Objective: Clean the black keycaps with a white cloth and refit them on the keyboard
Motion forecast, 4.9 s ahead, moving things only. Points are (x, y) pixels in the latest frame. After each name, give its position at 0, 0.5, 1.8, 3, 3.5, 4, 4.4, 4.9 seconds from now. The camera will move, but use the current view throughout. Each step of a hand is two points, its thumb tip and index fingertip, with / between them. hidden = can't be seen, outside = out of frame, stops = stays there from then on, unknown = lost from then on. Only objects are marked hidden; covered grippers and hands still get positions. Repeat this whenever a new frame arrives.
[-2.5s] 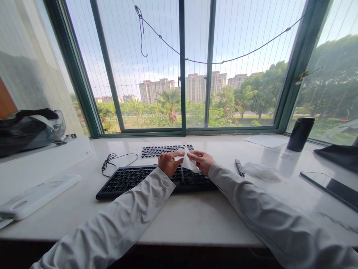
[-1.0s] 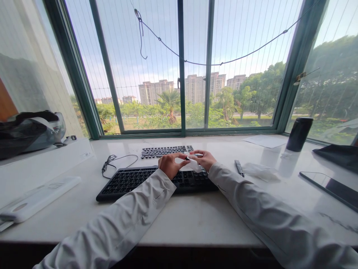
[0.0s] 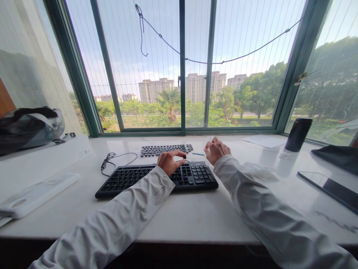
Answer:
black keycap: (185, 157) (182, 158) (186, 159) (188, 180) stops
left hand: (186, 159)/(186, 155) (184, 158)/(182, 155) (186, 161)/(184, 157) (187, 180)/(185, 178) stops
right hand: (206, 149)/(207, 149) (198, 153)/(198, 153) (186, 162)/(186, 160) (189, 181)/(187, 179) (188, 183)/(188, 181) stops

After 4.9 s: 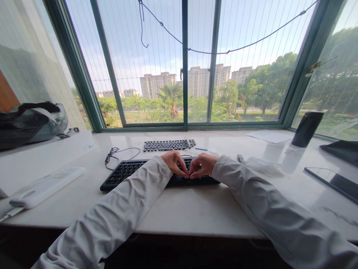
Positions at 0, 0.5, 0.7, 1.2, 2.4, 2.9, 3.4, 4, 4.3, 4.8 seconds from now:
left hand: (189, 177)/(189, 173) (189, 178)/(189, 174) (189, 178)/(189, 174) (187, 177)/(187, 176) (185, 178)/(186, 178) (184, 179)/(186, 178) (184, 178)/(187, 179) (182, 163)/(182, 162) (183, 163)/(183, 162) (187, 154)/(180, 161)
right hand: (191, 179)/(191, 176) (191, 177)/(193, 177) (191, 177)/(193, 177) (191, 177)/(192, 178) (191, 177)/(193, 178) (191, 177)/(192, 178) (191, 177)/(192, 177) (191, 173)/(190, 173) (191, 174)/(190, 174) (196, 151)/(204, 162)

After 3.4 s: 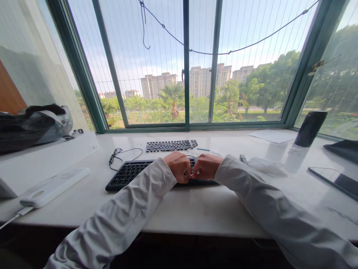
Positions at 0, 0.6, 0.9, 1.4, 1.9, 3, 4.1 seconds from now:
left hand: (187, 178)/(190, 179) (185, 163)/(184, 162) (186, 163)/(186, 162) (189, 154)/(182, 161) (185, 156)/(180, 159) (184, 153)/(180, 157) (190, 157)/(189, 154)
right hand: (194, 177)/(195, 177) (194, 174)/(193, 174) (194, 174)/(193, 174) (199, 151)/(207, 162) (197, 147)/(199, 147) (196, 145)/(196, 146) (190, 155)/(191, 156)

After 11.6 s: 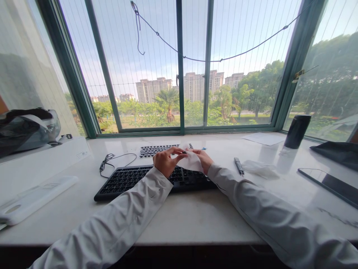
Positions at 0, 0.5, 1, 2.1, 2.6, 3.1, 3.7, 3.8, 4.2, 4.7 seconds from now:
white cloth: (190, 160) (189, 160) (189, 160) (190, 162) (188, 163) (188, 165) (191, 159) (193, 158) (217, 150) (226, 148)
right hand: (187, 151)/(185, 154) (186, 150)/(183, 154) (185, 156)/(184, 154) (186, 153)/(182, 154) (186, 152)/(183, 155) (185, 158)/(186, 163) (193, 153)/(190, 154) (199, 151)/(197, 151) (221, 147)/(221, 147) (191, 154)/(190, 154)

